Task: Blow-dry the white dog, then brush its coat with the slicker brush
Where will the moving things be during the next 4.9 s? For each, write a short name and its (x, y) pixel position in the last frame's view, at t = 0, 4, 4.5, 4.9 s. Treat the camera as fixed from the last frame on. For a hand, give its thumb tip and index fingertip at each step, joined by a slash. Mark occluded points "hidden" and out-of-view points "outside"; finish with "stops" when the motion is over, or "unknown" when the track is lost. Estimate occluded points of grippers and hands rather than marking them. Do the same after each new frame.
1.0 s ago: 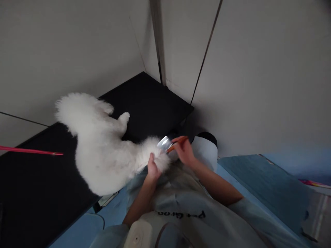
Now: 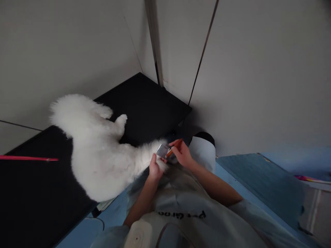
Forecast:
slicker brush with orange handle: (168, 150) (117, 184) (126, 157) (136, 152)
right hand: (180, 139)/(180, 138) (122, 167)/(125, 164) (127, 154)/(130, 150) (140, 150)/(142, 147)

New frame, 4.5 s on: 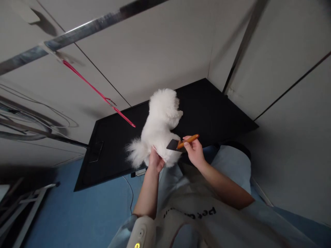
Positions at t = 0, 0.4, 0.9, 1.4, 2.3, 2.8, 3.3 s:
slicker brush with orange handle: (180, 145) (190, 144) (182, 146) (179, 150) (175, 149) (182, 136) (166, 158)
right hand: (184, 143)/(184, 141) (194, 144)/(195, 143) (186, 145)/(186, 143) (189, 143)/(189, 143) (181, 142)/(181, 143) (184, 137)/(184, 138) (175, 144)/(175, 145)

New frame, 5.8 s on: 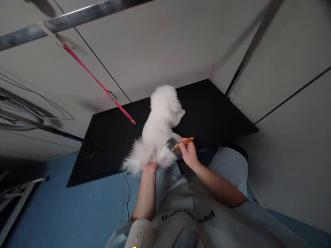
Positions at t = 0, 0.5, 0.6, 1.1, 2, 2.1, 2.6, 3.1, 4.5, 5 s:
slicker brush with orange handle: (177, 144) (168, 155) (178, 142) (169, 154) (168, 158) (180, 145) (192, 143) (187, 147) (195, 153) (197, 160)
left hand: (142, 149)/(147, 142) (143, 149)/(149, 140) (143, 148)/(148, 141) (145, 149)/(149, 143) (155, 147)/(163, 144) (155, 147)/(162, 144) (158, 146)/(167, 144) (162, 145)/(171, 144) (171, 148)/(178, 148) (167, 169)/(170, 170)
right hand: (180, 144)/(181, 144) (176, 146)/(176, 146) (179, 142)/(179, 142) (176, 144)/(176, 145) (177, 145)/(177, 146) (182, 142)/(182, 142) (194, 142)/(194, 142) (190, 147)/(189, 146) (204, 147)/(202, 148) (196, 156)/(196, 158)

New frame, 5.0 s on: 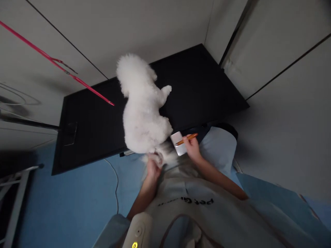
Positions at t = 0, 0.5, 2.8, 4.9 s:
slicker brush with orange handle: (182, 142) (174, 145) (186, 134) (184, 140)
right hand: (181, 138)/(182, 140) (181, 137)/(181, 139) (191, 133)/(191, 131) (198, 135)/(198, 134)

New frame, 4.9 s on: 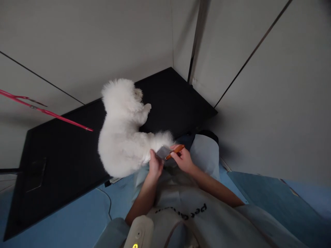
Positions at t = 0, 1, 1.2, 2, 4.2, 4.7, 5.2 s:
slicker brush with orange handle: (169, 153) (171, 151) (182, 143) (172, 148) (150, 164) (144, 139) (134, 162)
left hand: (152, 147)/(159, 148) (151, 148)/(159, 148) (151, 150)/(158, 148) (154, 147)/(161, 146) (163, 171)/(159, 169) (139, 168)/(139, 172) (126, 148)/(116, 142)
right hand: (180, 145)/(181, 144) (181, 145)/(182, 144) (183, 144)/(184, 144) (182, 144)/(183, 143) (155, 153)/(156, 151) (142, 144)/(142, 142) (136, 161)/(136, 159)

